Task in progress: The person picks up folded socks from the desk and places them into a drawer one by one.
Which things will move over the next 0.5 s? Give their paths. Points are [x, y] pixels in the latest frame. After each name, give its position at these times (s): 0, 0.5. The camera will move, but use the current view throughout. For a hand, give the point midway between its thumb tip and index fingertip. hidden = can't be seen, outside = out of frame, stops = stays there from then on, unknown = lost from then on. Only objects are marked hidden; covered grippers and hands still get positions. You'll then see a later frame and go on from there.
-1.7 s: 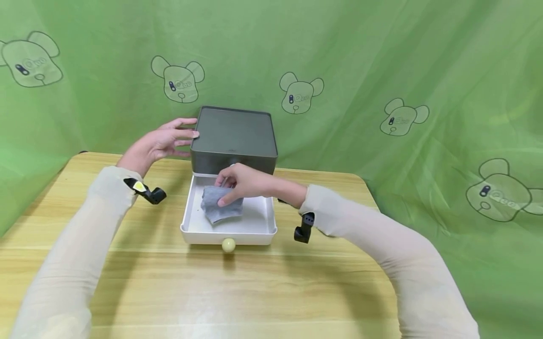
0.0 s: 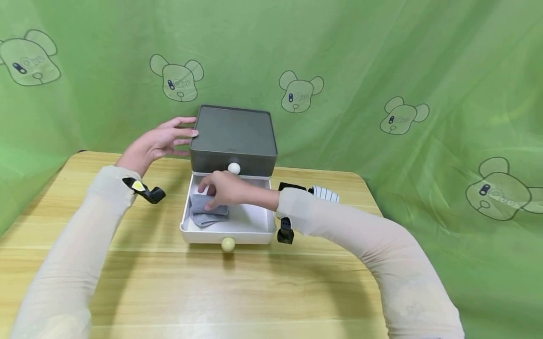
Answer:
right hand: [218, 201] [221, 190]

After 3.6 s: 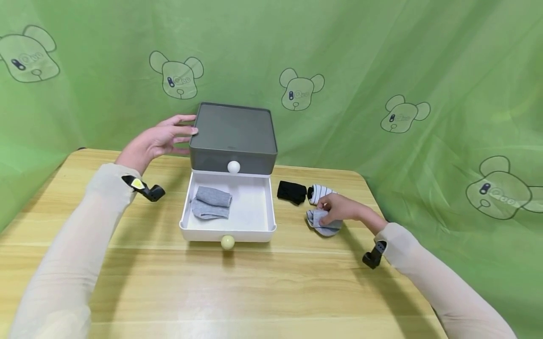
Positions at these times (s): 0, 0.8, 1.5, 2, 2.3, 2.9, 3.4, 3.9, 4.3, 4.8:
folded grey socks: [323, 222] [309, 196] [269, 191] [254, 200] [253, 203] [250, 207] stops
right hand: [333, 218] [317, 194] [278, 189] [264, 198] [263, 200] [261, 202] [261, 203] [259, 201] stops

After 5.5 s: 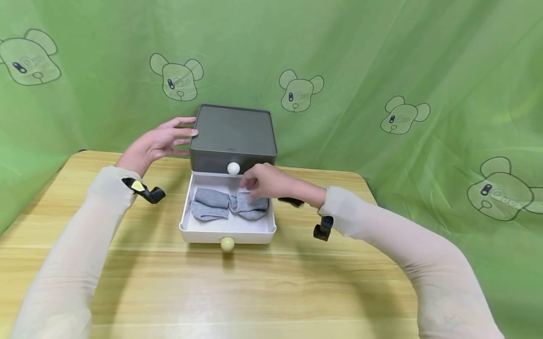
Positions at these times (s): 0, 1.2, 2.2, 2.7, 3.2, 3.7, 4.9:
white drawer with yellow knob: [228, 212] [228, 212] [229, 201] [231, 192] [231, 186] stops
right hand: [259, 194] [242, 268] [237, 236] [239, 215] [239, 200] [239, 196] [242, 205]

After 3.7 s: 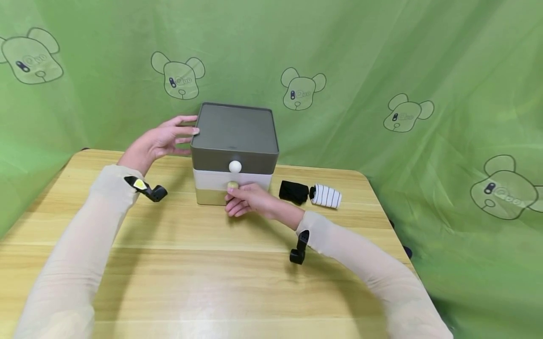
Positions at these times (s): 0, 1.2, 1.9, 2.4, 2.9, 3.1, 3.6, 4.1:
yellow drawer with grey knob: [221, 198] [230, 198] [230, 200] [230, 208] [230, 218] stops
right hand: [241, 195] [244, 204] [243, 208] [243, 225] [243, 243] [242, 250] [241, 254] [241, 261]

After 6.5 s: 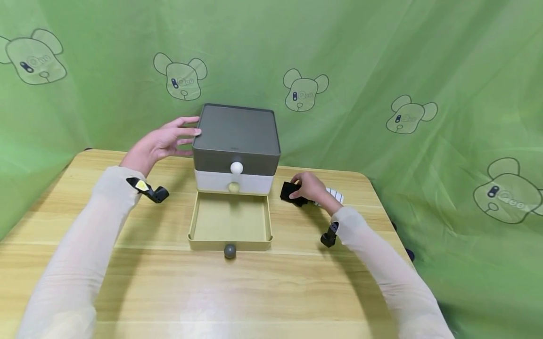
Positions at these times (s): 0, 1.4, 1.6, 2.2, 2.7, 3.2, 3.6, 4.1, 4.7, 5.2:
folded black socks: [294, 194] [290, 185] [287, 184] [267, 204] [242, 207] [222, 212] [215, 220] [210, 226] stops
right hand: [303, 189] [300, 182] [297, 181] [276, 200] [253, 202] [234, 205] [226, 215] [223, 221] stops

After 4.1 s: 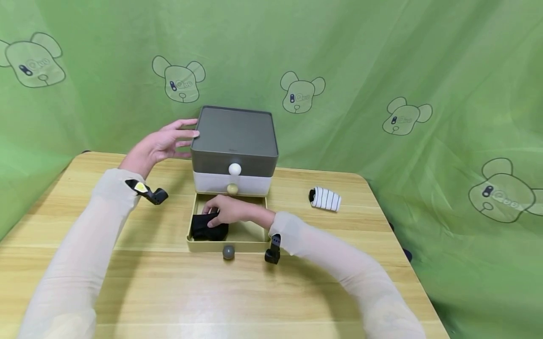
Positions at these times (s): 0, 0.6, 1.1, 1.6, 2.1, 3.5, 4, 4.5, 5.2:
right hand: [221, 222] [222, 221] [220, 218] [225, 214] [267, 198] [332, 191] [329, 193] [331, 196] [329, 200]

